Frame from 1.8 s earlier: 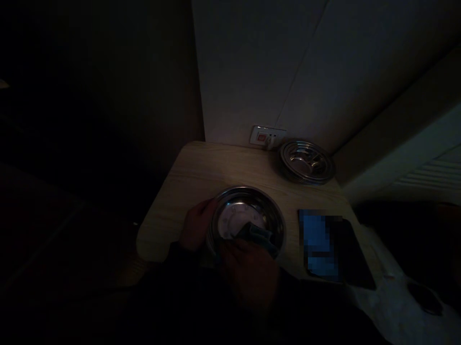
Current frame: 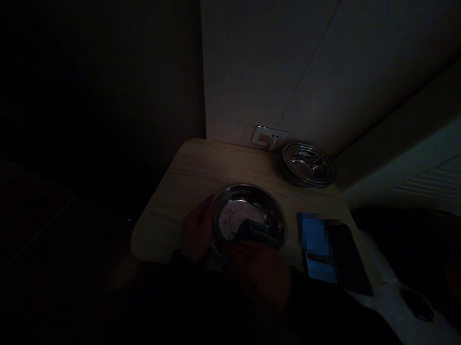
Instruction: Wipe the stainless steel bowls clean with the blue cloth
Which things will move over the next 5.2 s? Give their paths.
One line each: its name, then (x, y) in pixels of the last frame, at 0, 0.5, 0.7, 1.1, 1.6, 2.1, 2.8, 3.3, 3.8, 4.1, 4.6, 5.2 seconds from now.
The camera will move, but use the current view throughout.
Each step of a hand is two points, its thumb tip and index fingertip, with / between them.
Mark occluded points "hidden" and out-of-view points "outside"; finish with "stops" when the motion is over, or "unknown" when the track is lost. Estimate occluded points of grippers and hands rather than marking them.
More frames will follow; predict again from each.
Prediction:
blue cloth: (251, 237) (248, 237) (261, 243) (258, 242) (251, 224) (262, 223) (264, 218) (267, 219) (261, 224) (242, 221) (246, 233) (253, 235)
left hand: (215, 202)/(217, 196) (214, 202)/(216, 197) (218, 201)/(220, 197) (212, 211)/(211, 201) (214, 209)/(216, 199) (216, 209)/(218, 200) (217, 210)/(218, 201) (217, 210)/(219, 202) (217, 211)/(218, 202) (215, 210)/(216, 200) (211, 210)/(212, 202) (211, 208)/(212, 201)
right hand: (229, 266)/(220, 248) (220, 260)/(216, 248) (237, 275)/(227, 256) (238, 270)/(226, 254) (230, 247)/(221, 240) (243, 245)/(234, 243) (250, 239)/(239, 238) (258, 244)/(246, 245) (239, 249)/(233, 250) (227, 213)/(222, 214) (230, 255)/(223, 251) (232, 264)/(223, 248)

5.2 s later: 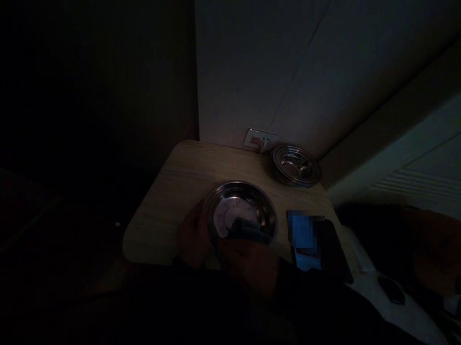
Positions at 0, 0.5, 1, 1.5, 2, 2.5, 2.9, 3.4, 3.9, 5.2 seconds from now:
blue cloth: (246, 234) (256, 236) (254, 230) (253, 230) (258, 227) (260, 226) (248, 231) (258, 227) (251, 237) (239, 213)
left hand: (205, 208)/(206, 202) (208, 212)/(208, 203) (197, 220)/(198, 210) (201, 216)/(200, 207) (203, 219)/(202, 208) (207, 209)/(208, 202) (211, 209)/(205, 202) (200, 211)/(197, 204) (207, 214)/(205, 210) (210, 220)/(205, 208)
right hand: (226, 262)/(217, 247) (237, 257)/(227, 248) (241, 260)/(228, 250) (230, 258)/(223, 248) (237, 258)/(227, 243) (239, 261)/(232, 245) (219, 246)/(212, 233) (239, 263)/(230, 251) (222, 258)/(216, 246) (230, 216)/(222, 199)

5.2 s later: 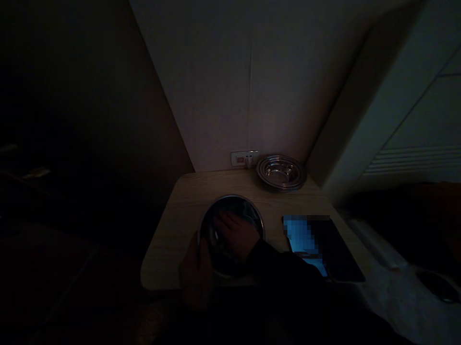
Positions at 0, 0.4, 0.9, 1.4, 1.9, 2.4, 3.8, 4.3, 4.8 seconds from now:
blue cloth: (233, 228) (234, 223) (233, 223) (245, 233) (248, 233) (215, 204) (219, 245) (242, 230) (240, 245)
left hand: (203, 240)/(201, 230) (202, 237)/(201, 229) (200, 240)/(201, 232) (190, 234)/(188, 226) (193, 229)/(195, 220) (199, 226)/(203, 220) (191, 234)/(201, 232) (194, 236)/(201, 230) (189, 237)/(193, 230)
right hand: (224, 233)/(215, 219) (218, 235)/(209, 223) (217, 229)/(209, 221) (241, 260)/(231, 256) (247, 261)/(235, 257) (209, 223)/(199, 217) (208, 258)/(200, 257) (234, 227)/(231, 229) (231, 251)/(229, 253)

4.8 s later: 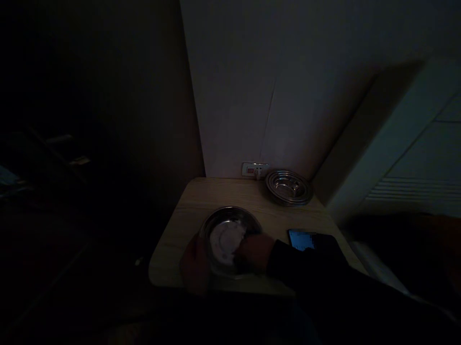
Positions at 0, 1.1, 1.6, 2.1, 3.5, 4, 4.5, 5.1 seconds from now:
stainless steel bowl: (232, 242) (225, 241) (225, 241) (225, 241) (225, 241) (225, 241) (233, 241) (242, 245)
blue cloth: (246, 252) (269, 248) (286, 297) (288, 308) (298, 317) (301, 292) (306, 291) (316, 284)
left hand: (200, 237)/(203, 232) (256, 282)/(239, 243) (276, 294)/(271, 290) (269, 285)/(264, 277) (303, 309)/(300, 295) (248, 280)/(252, 266) (236, 257)/(234, 247) (231, 270)/(233, 250)
right hand: (238, 256)/(236, 258) (284, 223)/(274, 212) (321, 292)/(300, 280) (302, 318)/(290, 292) (303, 308)/(294, 277) (321, 281)/(308, 264) (330, 280)/(313, 262) (344, 254)/(325, 237)

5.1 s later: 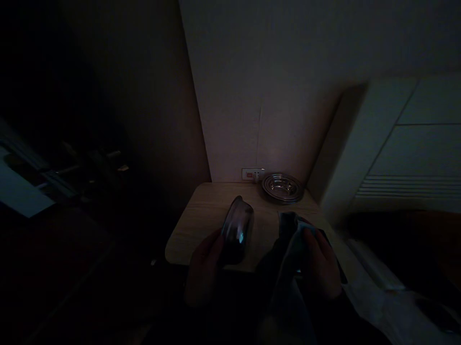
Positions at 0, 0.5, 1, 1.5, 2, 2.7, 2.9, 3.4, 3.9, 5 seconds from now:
blue cloth: (289, 254) (240, 232) (238, 230) (234, 222) (236, 216) (232, 226) (233, 226) (235, 215) (231, 221) (231, 213)
right hand: (307, 229)/(299, 221) (247, 232)/(243, 213) (242, 242)/(234, 225) (239, 241)/(228, 226) (236, 238)/(227, 225) (236, 240)/(226, 227) (235, 241)/(226, 226) (234, 234)/(228, 222) (232, 234)/(224, 223) (237, 222)/(229, 211)

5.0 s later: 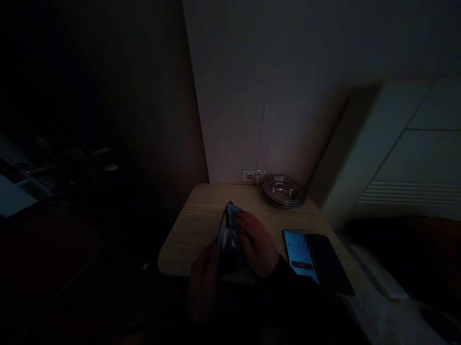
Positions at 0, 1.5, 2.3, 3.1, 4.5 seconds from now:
stainless steel bowl: (230, 239) (222, 233) (238, 233) stops
blue cloth: (234, 220) (227, 224) (235, 237) (237, 234) (243, 217)
left hand: (217, 243)/(223, 237) (205, 235)/(213, 233) (223, 239)/(227, 238) stops
right hand: (241, 231)/(231, 218) (234, 242)/(221, 230) (238, 256)/(226, 244) (238, 243)/(229, 231) (246, 238)/(235, 227)

